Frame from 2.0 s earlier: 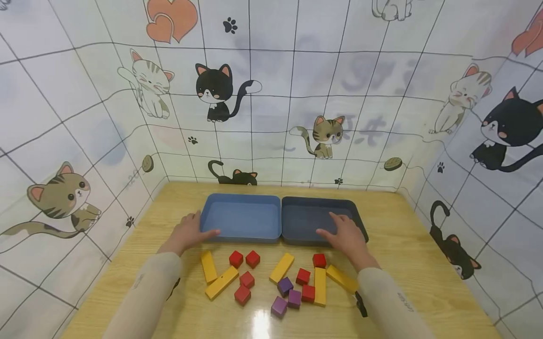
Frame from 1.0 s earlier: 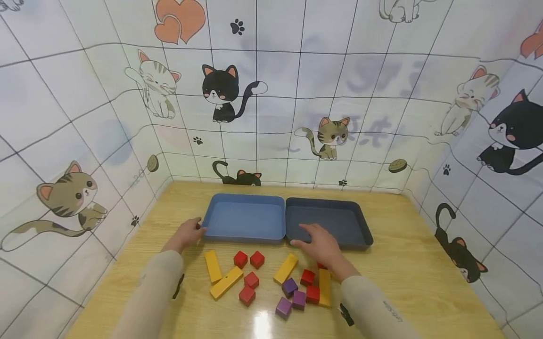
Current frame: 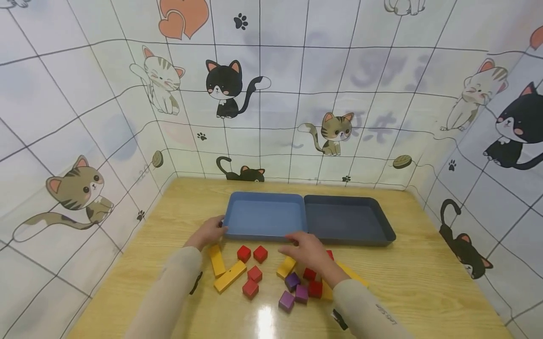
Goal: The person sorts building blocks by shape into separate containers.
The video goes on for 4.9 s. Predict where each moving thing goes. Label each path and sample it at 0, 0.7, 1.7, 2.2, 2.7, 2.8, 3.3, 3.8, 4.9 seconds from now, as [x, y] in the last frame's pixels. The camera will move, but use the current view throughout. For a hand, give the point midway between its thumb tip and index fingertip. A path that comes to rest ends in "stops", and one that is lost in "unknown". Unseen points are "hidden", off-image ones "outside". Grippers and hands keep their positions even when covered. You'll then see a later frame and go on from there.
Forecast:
red cube block: [260, 253] [260, 253] [263, 253] [265, 246] [269, 236] [269, 233] [267, 221] [257, 221] [247, 225]
right hand: [284, 244] [268, 253] [267, 255] [269, 247] [272, 236] [272, 233] [270, 222] [261, 221] [261, 217]

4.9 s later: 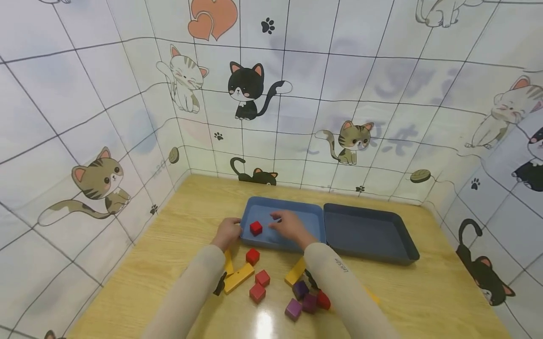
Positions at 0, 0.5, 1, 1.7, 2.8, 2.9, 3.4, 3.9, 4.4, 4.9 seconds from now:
red cube block: [262, 279] [262, 279] [262, 279] [262, 279] [262, 279] [262, 279] [261, 278] [263, 276] [265, 269] [274, 247]
right hand: [272, 221] [281, 223] [282, 230] [277, 250] [265, 277] [265, 278] [266, 278] [267, 276] [268, 269] [278, 247]

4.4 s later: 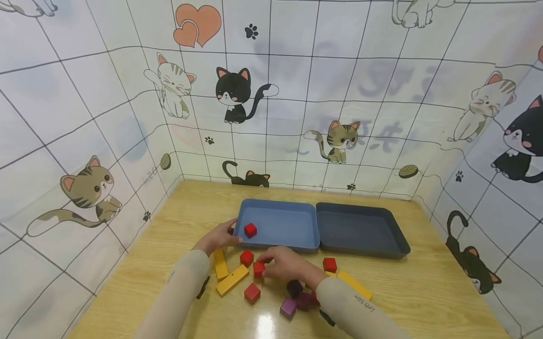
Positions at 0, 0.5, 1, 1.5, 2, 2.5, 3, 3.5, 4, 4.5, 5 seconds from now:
red cube block: [259, 269] [268, 247] [278, 229] [266, 231] [260, 239] stops
right hand: [262, 269] [271, 247] [281, 230] [270, 231] [264, 234] [274, 229] [291, 226] [315, 232] [339, 251] [340, 265] [334, 263]

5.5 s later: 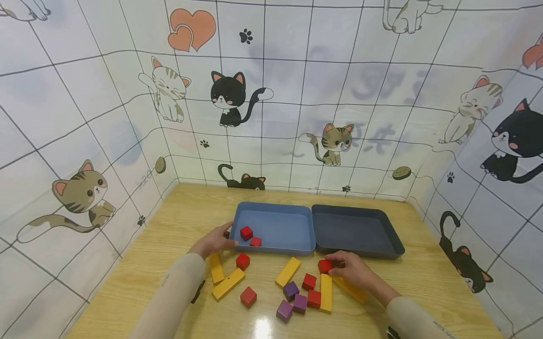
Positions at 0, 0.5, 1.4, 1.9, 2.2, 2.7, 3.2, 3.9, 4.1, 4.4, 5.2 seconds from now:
red cube block: [325, 266] [327, 264] [323, 259] [318, 253] [315, 248] [305, 240] [294, 233] [278, 228] [272, 228] [268, 229] [257, 234]
right hand: [330, 266] [332, 264] [327, 258] [322, 252] [318, 247] [311, 239] [298, 233] [282, 227] [276, 226] [272, 228] [277, 225]

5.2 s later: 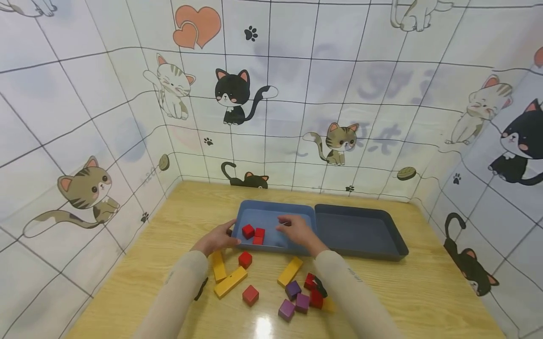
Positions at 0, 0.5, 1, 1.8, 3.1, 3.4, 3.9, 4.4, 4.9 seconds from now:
red cube block: [311, 282] [311, 282] [311, 282] [311, 282] [311, 279] [311, 279] [310, 277] [310, 273] [309, 269]
right hand: [280, 224] [292, 227] [312, 239] [322, 272] [315, 278] [315, 279] [313, 277] [313, 273] [312, 269]

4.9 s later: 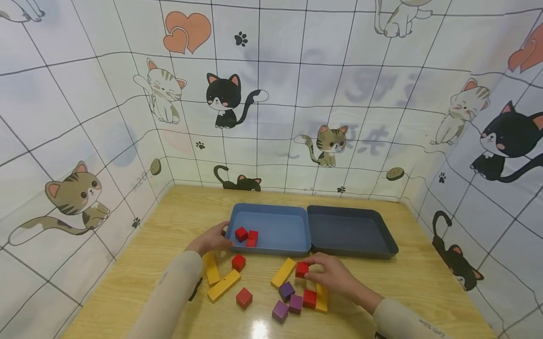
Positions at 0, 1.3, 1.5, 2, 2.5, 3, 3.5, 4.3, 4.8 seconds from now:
red cube block: [302, 269] [293, 241] [290, 235] [280, 228] [274, 228] [264, 234] [262, 240] stops
right hand: [305, 270] [297, 241] [294, 236] [284, 228] [277, 228] [268, 231] [271, 229] [280, 238] [288, 258]

